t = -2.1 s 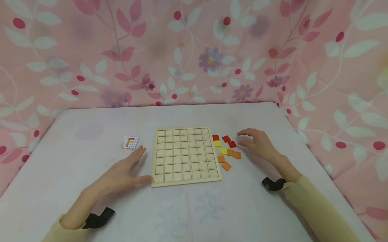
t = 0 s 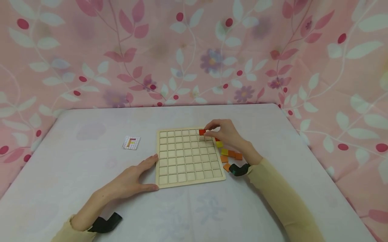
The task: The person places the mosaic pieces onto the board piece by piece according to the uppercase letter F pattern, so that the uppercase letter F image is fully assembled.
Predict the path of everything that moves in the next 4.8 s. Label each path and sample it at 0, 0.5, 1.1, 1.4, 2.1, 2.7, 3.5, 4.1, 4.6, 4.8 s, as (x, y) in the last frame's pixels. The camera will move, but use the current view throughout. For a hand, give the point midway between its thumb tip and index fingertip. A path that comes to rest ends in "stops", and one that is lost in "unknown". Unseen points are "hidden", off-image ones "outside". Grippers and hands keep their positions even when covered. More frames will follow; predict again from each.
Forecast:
red square tile: (202, 132) (194, 135) stops
right hand: (203, 133) (195, 136) (194, 137) (194, 137) (194, 137) (205, 127) (230, 135) (228, 139) stops

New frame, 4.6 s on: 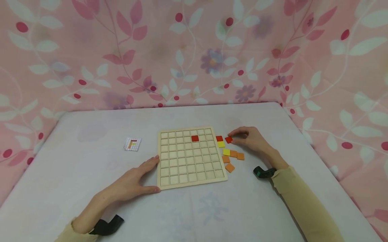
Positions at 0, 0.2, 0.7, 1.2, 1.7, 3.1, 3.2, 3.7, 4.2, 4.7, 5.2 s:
red square tile: (229, 140) (229, 140) (228, 139) (229, 139) (215, 132) (186, 138) stops
right hand: (229, 139) (230, 139) (230, 139) (230, 139) (216, 132) (186, 138) stops

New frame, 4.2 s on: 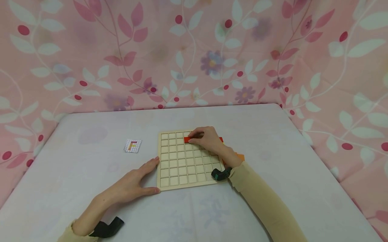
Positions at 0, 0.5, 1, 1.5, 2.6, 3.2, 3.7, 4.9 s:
red square tile: (221, 139) (221, 139) (221, 139) (221, 139) (221, 139) (220, 140) (220, 140) (206, 132)
right hand: (187, 140) (187, 140) (187, 140) (195, 126) (222, 139) (222, 141) (221, 140) (207, 133)

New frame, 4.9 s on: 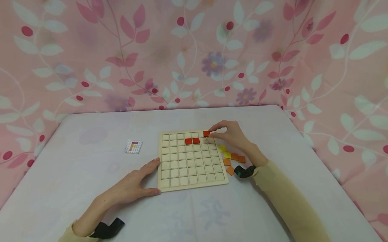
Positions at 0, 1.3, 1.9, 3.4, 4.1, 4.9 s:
red square tile: (207, 134) (180, 142) stops
right hand: (208, 134) (181, 142) (181, 142) (234, 145) (240, 155) (241, 152)

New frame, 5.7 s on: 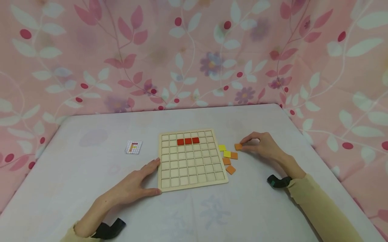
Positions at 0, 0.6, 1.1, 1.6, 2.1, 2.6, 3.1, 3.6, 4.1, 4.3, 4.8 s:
orange square tile: (238, 147) (216, 140) (190, 138) (182, 140) (181, 145) stops
right hand: (241, 147) (218, 141) (192, 138) (183, 141) (182, 146) (182, 148) (182, 148) (186, 141) (222, 137) (231, 141) (237, 147)

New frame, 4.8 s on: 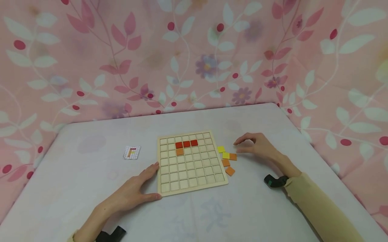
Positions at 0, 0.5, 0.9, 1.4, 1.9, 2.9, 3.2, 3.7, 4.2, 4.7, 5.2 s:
orange square tile: (233, 157) (233, 157) (232, 154) (232, 151) (226, 146) (184, 152) (182, 156) stops
right hand: (235, 148) (233, 155) (234, 154) (235, 151) (228, 146) (185, 153) (182, 156) stops

